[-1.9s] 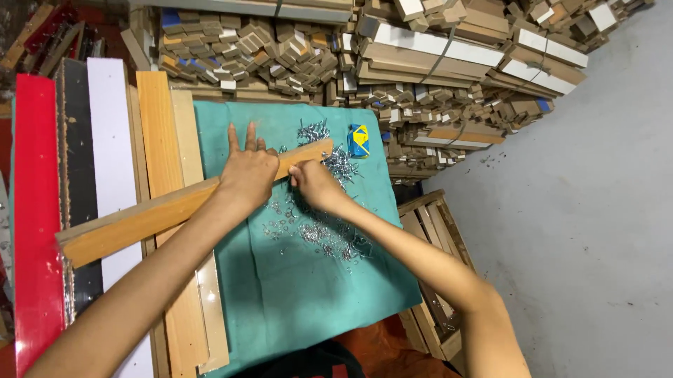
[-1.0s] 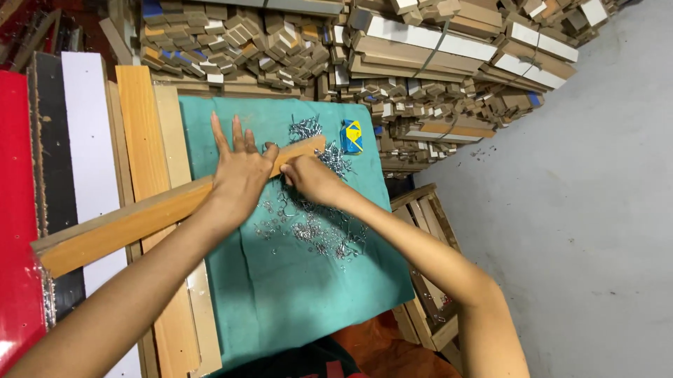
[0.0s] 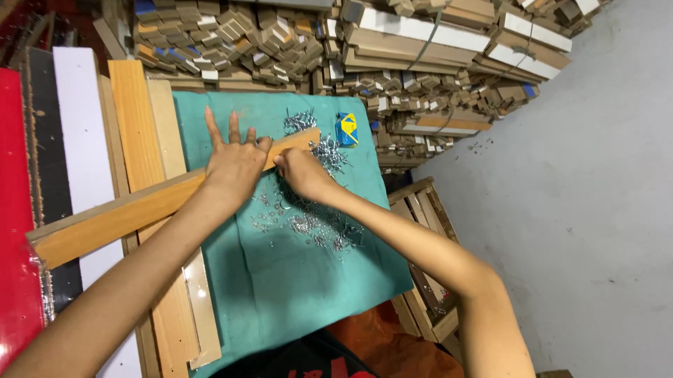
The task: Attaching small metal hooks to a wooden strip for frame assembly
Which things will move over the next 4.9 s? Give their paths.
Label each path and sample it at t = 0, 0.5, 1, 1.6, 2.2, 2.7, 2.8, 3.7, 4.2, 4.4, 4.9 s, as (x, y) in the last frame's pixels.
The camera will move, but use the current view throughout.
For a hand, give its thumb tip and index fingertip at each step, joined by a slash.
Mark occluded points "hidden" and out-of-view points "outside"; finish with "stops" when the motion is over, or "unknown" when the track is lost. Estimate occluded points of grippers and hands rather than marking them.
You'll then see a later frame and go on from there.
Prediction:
orange wooden strip with hooks: (177, 197) (173, 203) (177, 201) (179, 204) (178, 201) (176, 204) (173, 204) (204, 185) stops
small metal hook: (277, 159) (275, 161) (275, 167) (276, 163) (274, 163) (277, 161) (276, 160) (292, 144) stops
left hand: (242, 165)/(261, 146) (240, 168)/(258, 149) (241, 168)/(258, 148) (243, 170)/(260, 149) (242, 172)/(261, 149) (238, 174)/(261, 151) (243, 174)/(257, 148) (246, 163)/(255, 137) (237, 167)/(251, 138) (229, 175)/(241, 143) (238, 187)/(238, 138)
right hand: (275, 159)/(282, 178) (288, 162)/(285, 161) (282, 165)/(277, 175) (276, 161)/(276, 174) (276, 159)/(273, 175) (276, 166)/(284, 161) (276, 166)/(286, 162) (294, 156)/(296, 152) (275, 207)/(286, 200) (282, 207)/(287, 207) (280, 201)/(289, 201)

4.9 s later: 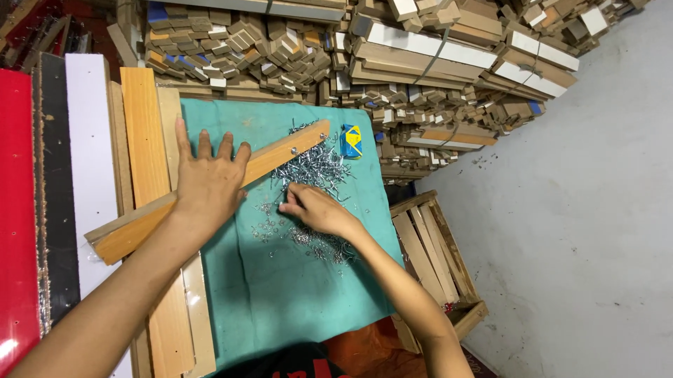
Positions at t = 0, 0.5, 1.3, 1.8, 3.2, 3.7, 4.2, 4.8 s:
small metal hook: (288, 200) (262, 180) (265, 170) (261, 174) (250, 172) (255, 172) stops
left hand: (241, 195)/(244, 146) (236, 197)/(238, 156) (238, 188)/(238, 150) (235, 185)/(237, 154) (235, 177)/(241, 155) (242, 177)/(240, 155) (240, 176)/(238, 155) (241, 186)/(240, 154)
right hand: (283, 210)/(292, 210) (268, 201)/(269, 178) (269, 183)/(272, 179) (266, 181)/(263, 176) (250, 173)/(265, 186) (248, 178)/(259, 185) (276, 193)/(273, 189) (295, 179)/(293, 175)

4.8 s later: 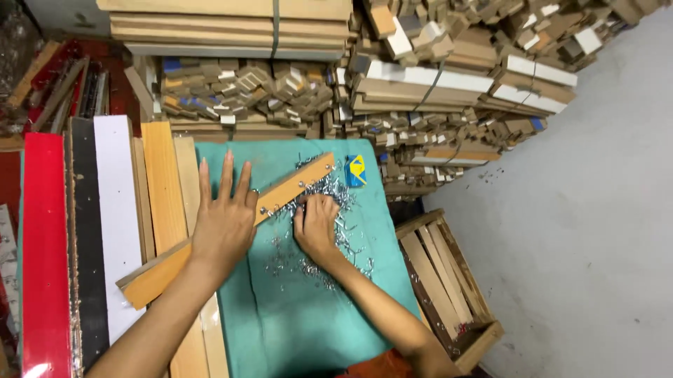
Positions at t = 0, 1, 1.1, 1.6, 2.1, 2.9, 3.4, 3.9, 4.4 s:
right hand: (302, 211)/(300, 207) (307, 204)/(304, 205) (309, 207)/(306, 206) (312, 218)/(308, 209) (314, 204)/(304, 202) (296, 224)/(294, 205) (304, 222)/(297, 206) (299, 226)/(301, 218) (305, 211)/(298, 217)

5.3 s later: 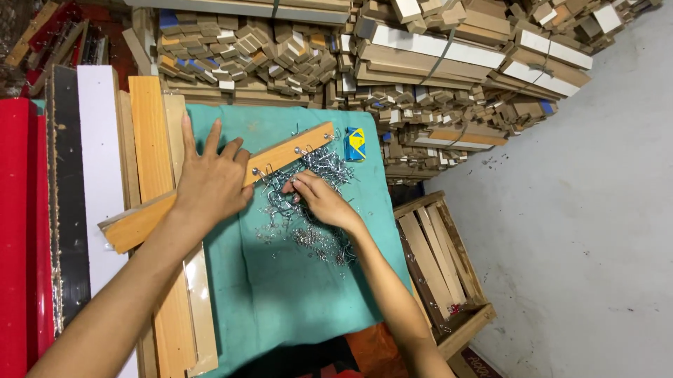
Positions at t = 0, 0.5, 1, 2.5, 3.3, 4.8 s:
orange wooden strip with hooks: (220, 186) (221, 185) (221, 184) (252, 181) (251, 189) (231, 198)
glossy red strip: (14, 247) (14, 247) (14, 247) (14, 247) (14, 247) (45, 243)
glossy black strip: (69, 215) (69, 215) (69, 215) (69, 215) (69, 215) (79, 259)
small metal hook: (290, 187) (281, 197) (251, 203) hidden hidden hidden
left hand: (251, 188)/(244, 154) (238, 200)/(227, 165) (201, 216)/(190, 178) (236, 214)/(222, 182) (145, 167)/(67, 123) outside
right hand: (293, 182)/(285, 191) (278, 205)/(272, 196) (257, 207)/(252, 201) (278, 211)/(274, 200) (240, 223)/(197, 195) (61, 281)/(17, 260)

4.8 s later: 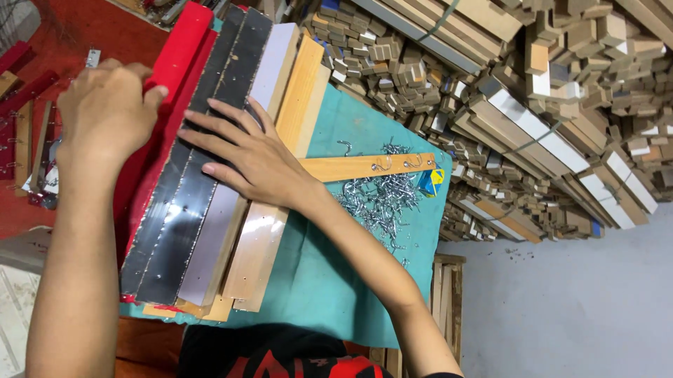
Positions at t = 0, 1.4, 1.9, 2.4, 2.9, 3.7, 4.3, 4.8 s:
glossy red strip: (150, 131) (205, 132) (213, 154) (214, 159) (211, 156) (219, 155) (239, 161) (241, 154)
glossy red strip: hidden (166, 124) (166, 124) (166, 124) (145, 156) (124, 134) (220, 155) (229, 151)
white laminated strip: (237, 168) (237, 168) (237, 168) (237, 168) (237, 168) (237, 168) (254, 161) (260, 165)
left hand: (161, 88)/(146, 79) (230, 146)/(193, 114) (235, 148)/(191, 122) (166, 92)/(147, 101) (181, 124)/(142, 111) (131, 67)/(119, 64) (252, 103)/(238, 85) (279, 100)/(256, 38)
right hand: (204, 168)/(182, 134) (259, 120)/(266, 92) (239, 127)/(223, 110) (217, 144)/(208, 115) (201, 143)/(187, 129) (228, 123)/(213, 103) (281, 107)/(273, 87) (302, 109)/(294, 97)

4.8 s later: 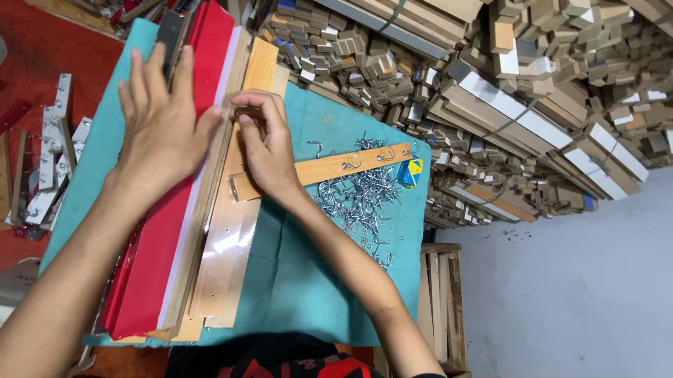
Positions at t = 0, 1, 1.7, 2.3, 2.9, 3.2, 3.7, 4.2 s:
orange wooden strip with hooks: (322, 170) (330, 191) (328, 180) (360, 210) stops
glossy red strip: (181, 168) (213, 174) stops
glossy red strip: (158, 168) (172, 159) (172, 159) (173, 160) (170, 166) (174, 168) (181, 172) (181, 171)
glossy black strip: (137, 168) (141, 151) stops
white laminated strip: (199, 178) (250, 176) stops
plain orange wooden strip: (233, 181) (275, 179) (279, 180) (275, 181) (275, 181) (275, 181) hidden hidden
pale beige wooden strip: (251, 200) (284, 196) (301, 199) (292, 197) (291, 174) (271, 175) stops
left hand: (221, 108)/(186, 45) (305, 153)/(306, 139) (288, 153)/(292, 142) (246, 95)/(220, 39) (232, 90)/(218, 41) (238, 91)/(223, 41) (269, 105)/(253, 62) (254, 82)/(242, 40)
right hand: (245, 114)/(235, 103) (313, 167)/(307, 160) (295, 153)/(310, 148) (299, 157)/(307, 152) (307, 113)/(306, 129) (291, 118)/(288, 130) (289, 125)/(297, 123) (259, 131)/(280, 97)

